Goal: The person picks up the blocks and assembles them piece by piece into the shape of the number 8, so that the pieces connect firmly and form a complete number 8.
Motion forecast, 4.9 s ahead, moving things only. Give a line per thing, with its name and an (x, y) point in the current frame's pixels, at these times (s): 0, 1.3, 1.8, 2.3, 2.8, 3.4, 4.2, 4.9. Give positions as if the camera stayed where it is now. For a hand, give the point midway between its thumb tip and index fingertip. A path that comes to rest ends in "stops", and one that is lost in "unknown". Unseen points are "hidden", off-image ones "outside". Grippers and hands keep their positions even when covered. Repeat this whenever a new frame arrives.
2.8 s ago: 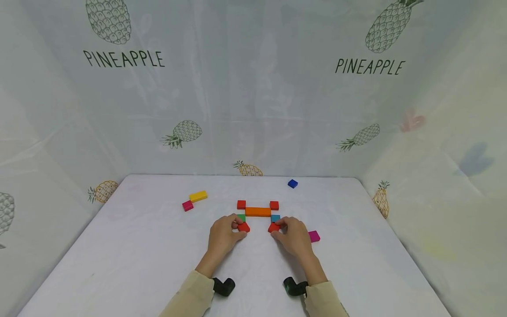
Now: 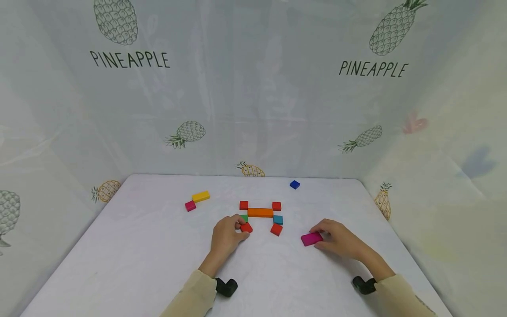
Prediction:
magenta rectangular block: (311, 239) (306, 238) (289, 234) (272, 232) (263, 233) stops
right hand: (316, 243) (308, 244) (291, 239) (273, 238) (263, 238) stops

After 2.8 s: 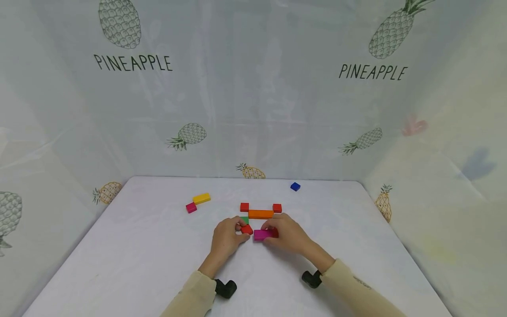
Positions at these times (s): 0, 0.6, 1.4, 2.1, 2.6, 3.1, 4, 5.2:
right hand: (264, 240) (263, 241) (263, 241) (263, 241) (263, 241) (263, 241) (264, 235) (297, 187)

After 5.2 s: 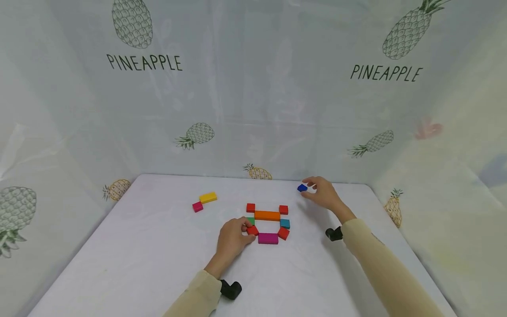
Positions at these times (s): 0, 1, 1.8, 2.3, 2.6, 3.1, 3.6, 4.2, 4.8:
dark blue square block: (303, 188) (303, 188) (302, 188) (299, 191) (295, 193) (289, 195) (281, 198) stops
right hand: (305, 189) (306, 189) (304, 191) (300, 193) (296, 195) (290, 197) (283, 200) stops

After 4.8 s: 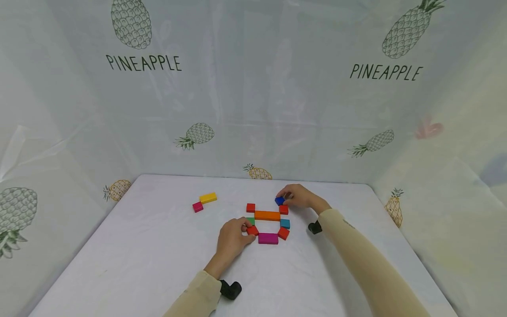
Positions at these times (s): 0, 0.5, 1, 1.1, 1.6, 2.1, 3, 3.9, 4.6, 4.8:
left hand: (254, 236) (254, 236) (254, 236) (254, 236) (254, 236) (254, 236) (254, 235) (248, 233) (211, 209) (204, 206)

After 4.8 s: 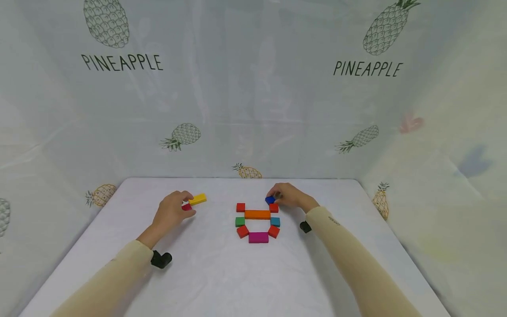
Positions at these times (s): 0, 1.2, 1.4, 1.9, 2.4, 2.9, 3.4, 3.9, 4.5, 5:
pink square block: (187, 208) (187, 208) (187, 208) (186, 209) (190, 206) (209, 197) (226, 193) (236, 193) (242, 195) (242, 197)
left hand: (192, 208) (185, 214) (185, 214) (185, 214) (190, 210) (207, 201) (226, 197) (237, 197) (243, 199) (243, 201)

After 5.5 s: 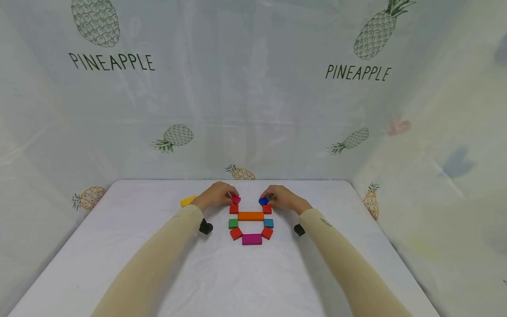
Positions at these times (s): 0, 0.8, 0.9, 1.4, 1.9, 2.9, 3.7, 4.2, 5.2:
left hand: (236, 203) (237, 203) (237, 203) (237, 204) (238, 203) (236, 202) (223, 198) (206, 197) (191, 203)

